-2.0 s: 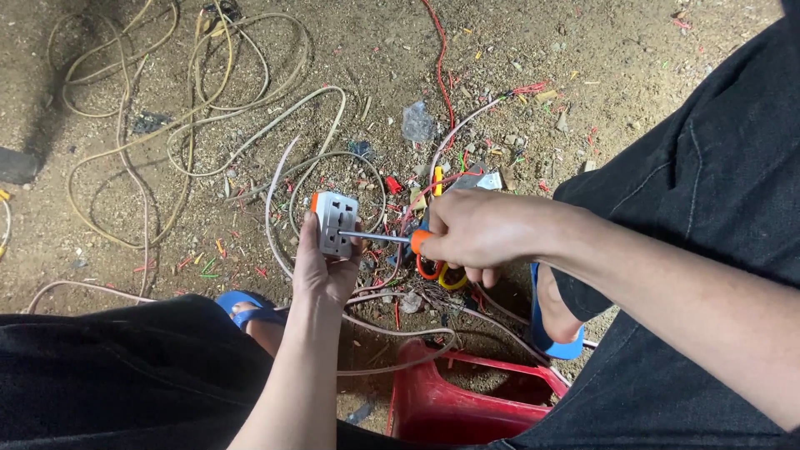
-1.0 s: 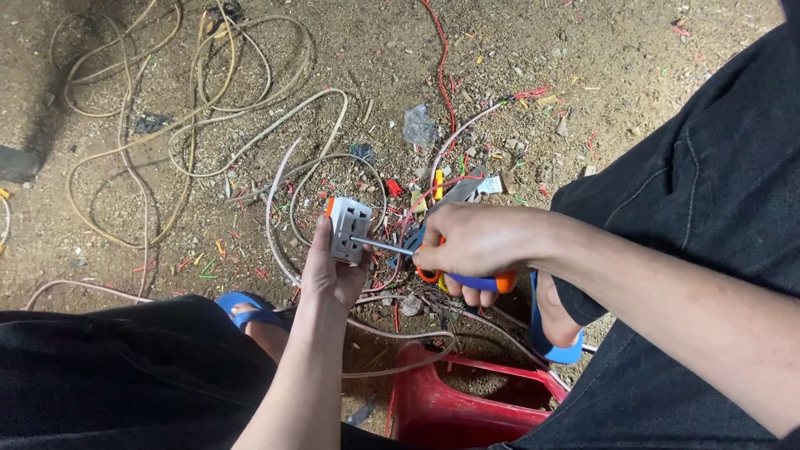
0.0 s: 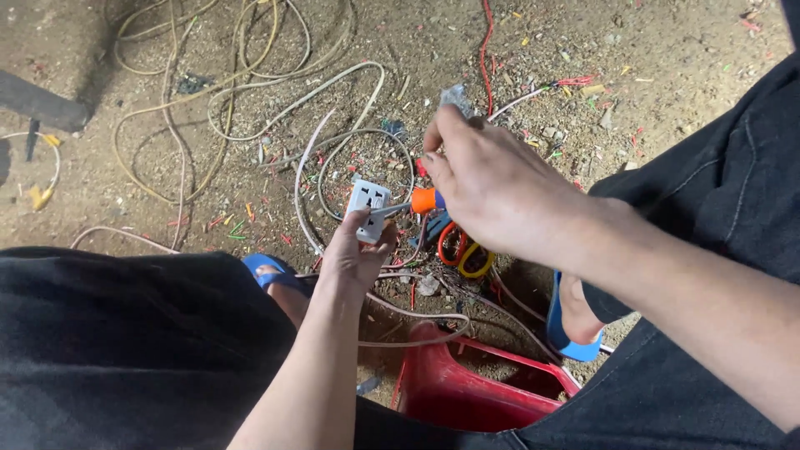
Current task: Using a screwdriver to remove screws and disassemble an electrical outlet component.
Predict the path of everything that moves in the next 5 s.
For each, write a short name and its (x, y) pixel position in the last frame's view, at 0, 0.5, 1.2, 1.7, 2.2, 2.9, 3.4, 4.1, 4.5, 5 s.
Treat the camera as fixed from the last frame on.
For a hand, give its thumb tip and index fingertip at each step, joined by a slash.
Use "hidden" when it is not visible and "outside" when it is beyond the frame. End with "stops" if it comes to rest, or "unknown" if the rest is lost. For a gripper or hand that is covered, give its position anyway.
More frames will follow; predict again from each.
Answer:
white and orange electrical outlet: (368, 210) (371, 223) (371, 223) (370, 223) (361, 217) (359, 212) (354, 216) (335, 207) (345, 213) (353, 208)
orange and blue screwdriver: (428, 200) (406, 200) (398, 203) (403, 198) (391, 198) (396, 193) (393, 193) (387, 192) (389, 198) (406, 185)
left hand: (367, 210)/(365, 213) (365, 221)/(366, 224) (365, 220)/(366, 224) (366, 225)/(362, 226) (356, 209)/(360, 214) (358, 210)/(355, 209) (352, 221)/(349, 210) (337, 204)/(332, 210) (347, 214)/(342, 204) (354, 213)/(347, 200)
right hand: (427, 158)/(431, 162) (388, 170)/(395, 137) (358, 176)/(387, 117) (411, 166)/(391, 103) (396, 193)/(373, 94) (357, 177)/(390, 98) (375, 151)/(373, 99) (388, 171)/(383, 105) (388, 178)/(379, 105) (382, 163)/(403, 95)

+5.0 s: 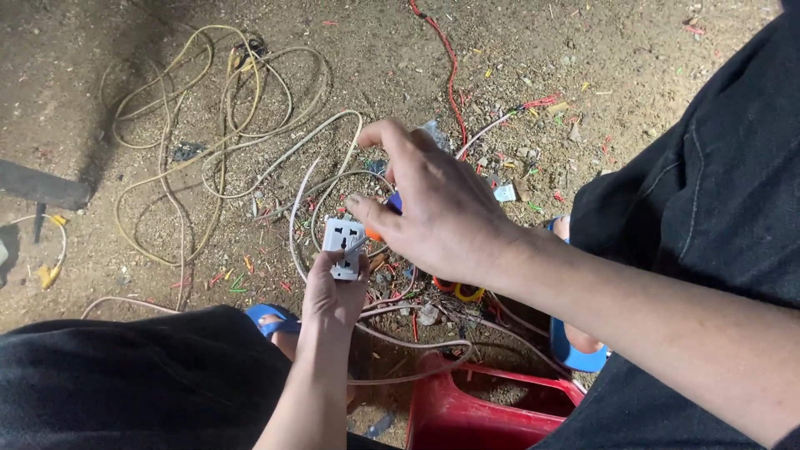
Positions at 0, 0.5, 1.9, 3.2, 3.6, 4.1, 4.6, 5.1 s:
white and orange electrical outlet: (344, 247) (328, 247) (317, 234) (356, 239) (358, 234) (365, 227) (366, 228) (359, 219)
orange and blue screwdriver: (379, 225) (363, 231) (339, 221) (443, 277) (438, 285) (442, 286) (447, 281) (441, 274)
left hand: (344, 252)/(337, 241) (326, 243)/(324, 244) (304, 238)/(312, 226) (316, 211)/(357, 205) (311, 213)/(360, 215) (322, 216)/(369, 226) (343, 208)/(378, 215) (359, 204)/(387, 200)
right hand: (354, 208)/(366, 146) (355, 198)/(345, 165) (339, 217)/(305, 154) (351, 255)/(393, 214) (355, 259)/(391, 220) (369, 248)/(403, 224) (367, 247)/(401, 218) (371, 221)/(394, 209)

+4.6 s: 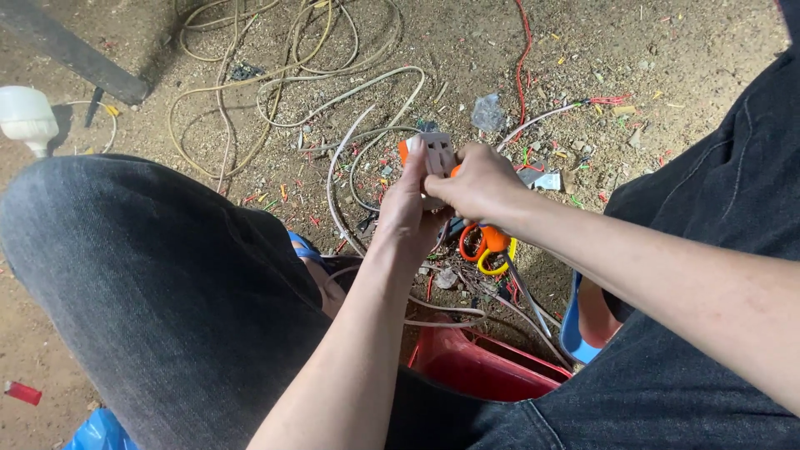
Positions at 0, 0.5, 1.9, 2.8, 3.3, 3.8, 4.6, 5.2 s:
white and orange electrical outlet: (428, 164) (421, 156) (396, 144) (409, 157) (399, 177) (392, 186) stops
orange and blue screwdriver: (492, 234) (487, 228) (472, 65) (454, 81) (437, 95) (428, 122) (431, 124) (426, 109)
left hand: (418, 131)/(438, 159) (428, 138)/(451, 145) (373, 132)/(396, 146) (398, 141)/(402, 150) (403, 169)/(401, 174) (395, 175)/(396, 182) (397, 178)/(398, 184) (401, 178)/(402, 184)
right hand: (427, 180)/(461, 165) (434, 158)/(455, 156) (512, 78)/(520, 76) unknown

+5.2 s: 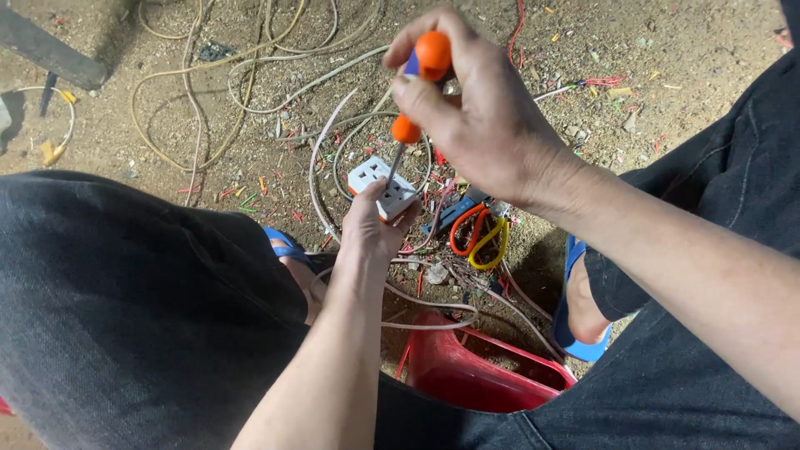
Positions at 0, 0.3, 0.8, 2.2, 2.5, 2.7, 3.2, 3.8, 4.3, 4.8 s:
white and orange electrical outlet: (381, 189) (385, 189) (390, 187) (384, 202) (384, 202) (383, 202) stops
orange and blue screwdriver: (409, 122) (433, 132) (429, 119) (449, 158) (447, 157) (450, 157) (454, 160) (457, 166) (458, 162) (453, 168)
left hand: (385, 178)/(386, 183) (390, 180)/(389, 184) (395, 179)/(391, 182) (393, 199)/(387, 201) (393, 200)/(389, 202) stops
right hand: (390, 83)/(396, 70) (403, 92)/(446, 81) (414, 106)/(448, 77) (435, 166)/(455, 127) (457, 162)/(453, 116) (441, 159)/(454, 115) (447, 142)/(463, 149) (450, 157)/(492, 139) (446, 165)/(475, 124) (462, 175)/(450, 113)

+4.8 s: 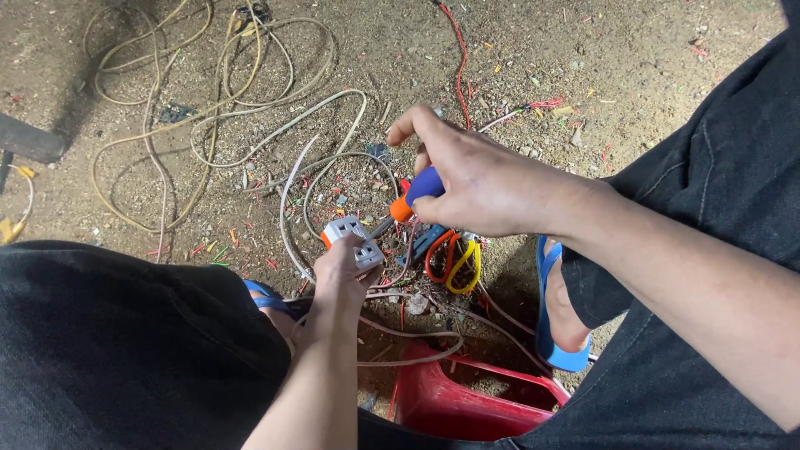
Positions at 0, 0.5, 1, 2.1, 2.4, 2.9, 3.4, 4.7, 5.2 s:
white and orange electrical outlet: (351, 245) (351, 243) (352, 243) (352, 249) (348, 252) (347, 256) (350, 254) (346, 256) (343, 259)
left hand: (362, 242)/(359, 241) (360, 239)/(355, 241) (359, 239)/(359, 236) (357, 243)/(356, 243) (350, 246)/(352, 249) (351, 250)/(351, 255) (354, 248)/(353, 252) (350, 249)/(350, 252) (348, 251)/(349, 256)
right hand: (414, 211)/(396, 155) (412, 212)/(402, 160) (411, 187)/(412, 153) (419, 205)/(391, 145) (400, 210)/(385, 157) (403, 211)/(385, 166) (396, 196)/(395, 152) (389, 217)/(371, 144) (387, 192)/(387, 143)

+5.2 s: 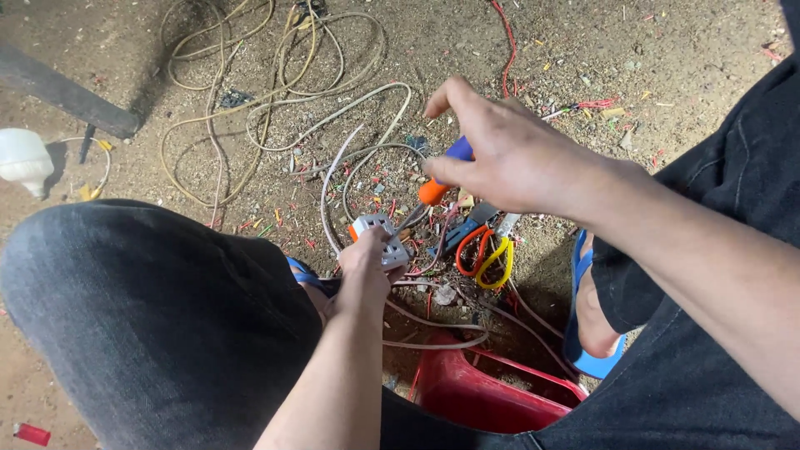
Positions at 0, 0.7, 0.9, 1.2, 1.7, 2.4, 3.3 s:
white and orange electrical outlet: (379, 243) (379, 245) (379, 243) (383, 244) (391, 245) (403, 243) (378, 258)
orange and blue screwdriver: (435, 189) (434, 193) (432, 196) (438, 190) (440, 197) (443, 182) (454, 201)
left hand: (384, 235)/(384, 240) (382, 236)/(382, 242) (382, 234)/(383, 240) (386, 232)/(384, 241) (395, 236)/(391, 245) (408, 236)/(400, 246) (386, 250)/(385, 255)
right hand: (429, 173)/(433, 127) (430, 174)/(426, 125) (436, 190)/(415, 122) (428, 175)/(432, 129) (447, 201)/(421, 132) (428, 179)/(441, 117) (463, 204)/(435, 142)

